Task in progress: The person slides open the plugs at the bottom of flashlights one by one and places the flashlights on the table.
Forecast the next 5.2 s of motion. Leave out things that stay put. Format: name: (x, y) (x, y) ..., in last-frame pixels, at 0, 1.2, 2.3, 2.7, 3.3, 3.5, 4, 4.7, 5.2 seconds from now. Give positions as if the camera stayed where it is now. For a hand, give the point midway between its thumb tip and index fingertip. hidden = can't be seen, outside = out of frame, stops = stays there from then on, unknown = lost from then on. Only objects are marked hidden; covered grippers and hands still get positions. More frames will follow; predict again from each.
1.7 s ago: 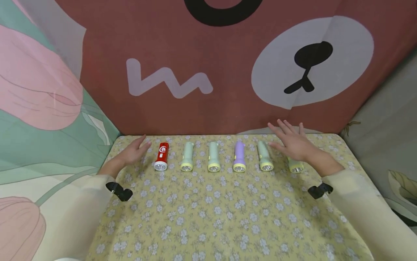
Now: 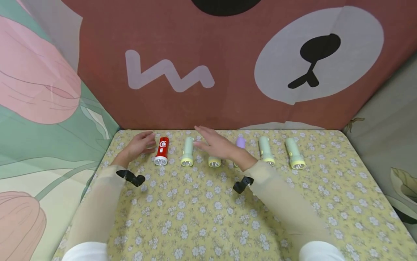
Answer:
left hand: (154, 133) (161, 140) (163, 141) (162, 141) (162, 141) (162, 140) (160, 139) (161, 135) (162, 134)
right hand: (196, 134) (162, 148) (163, 151) (164, 152) (161, 153) (161, 152) (161, 151) (163, 151) (166, 148)

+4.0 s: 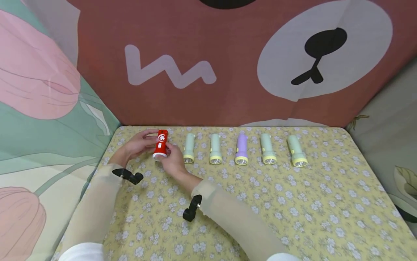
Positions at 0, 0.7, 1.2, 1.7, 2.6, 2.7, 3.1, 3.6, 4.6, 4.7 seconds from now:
red flashlight with white head: (161, 144) (162, 141) (165, 141) (169, 141) (176, 144) (177, 145) (182, 147) (188, 151) (207, 158) (208, 158)
left hand: (161, 135) (161, 132) (163, 130) (166, 130) (173, 134) (174, 134) (180, 137) (187, 143) (207, 150) (209, 150)
right hand: (162, 148) (163, 148) (167, 145) (171, 144) (178, 146) (179, 147) (184, 149) (191, 153) (209, 160) (211, 160)

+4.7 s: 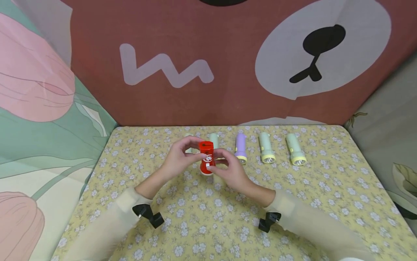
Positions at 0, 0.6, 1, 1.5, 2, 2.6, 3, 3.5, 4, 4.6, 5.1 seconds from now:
red flashlight with white head: (207, 158) (211, 160) (212, 161) (212, 162) (213, 162) (213, 164) stops

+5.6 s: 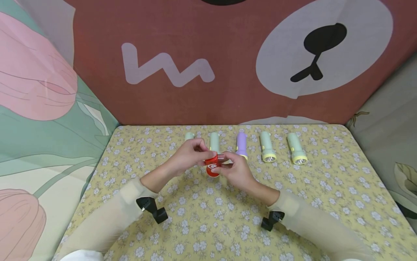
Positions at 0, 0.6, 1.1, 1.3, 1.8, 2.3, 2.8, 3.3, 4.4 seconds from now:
red flashlight with white head: (212, 164) (214, 163) (213, 162) (213, 161) (213, 160) (213, 160) (213, 159) (212, 158) (210, 155)
left hand: (212, 155) (213, 154) (213, 152) (213, 152) (214, 152) (213, 150) (212, 147) (210, 144) (205, 141)

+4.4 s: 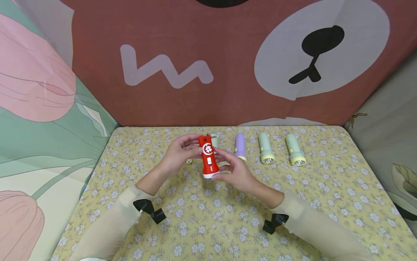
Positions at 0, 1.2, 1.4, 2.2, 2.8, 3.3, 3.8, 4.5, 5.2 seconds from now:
red flashlight with white head: (208, 156) (202, 151) (200, 150) (187, 145) (178, 142) (168, 142) (160, 143) (153, 143) (151, 146)
left hand: (204, 143) (198, 139) (195, 138) (184, 134) (176, 132) (166, 132) (158, 134) (151, 134) (151, 137)
right hand: (213, 162) (207, 158) (205, 156) (191, 150) (181, 147) (170, 146) (161, 147) (153, 146) (152, 149)

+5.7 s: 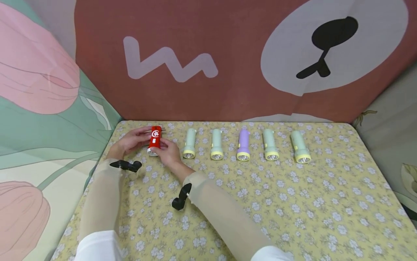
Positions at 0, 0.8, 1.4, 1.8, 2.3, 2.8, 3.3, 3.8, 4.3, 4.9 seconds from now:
left hand: (154, 132) (155, 134) (156, 133) (155, 133) (155, 133) (154, 131) (153, 130) (147, 128) (145, 127) (163, 126)
right hand: (156, 143) (156, 144) (156, 145) (157, 144) (157, 144) (161, 144) (160, 144) (155, 145) (161, 146) (179, 148)

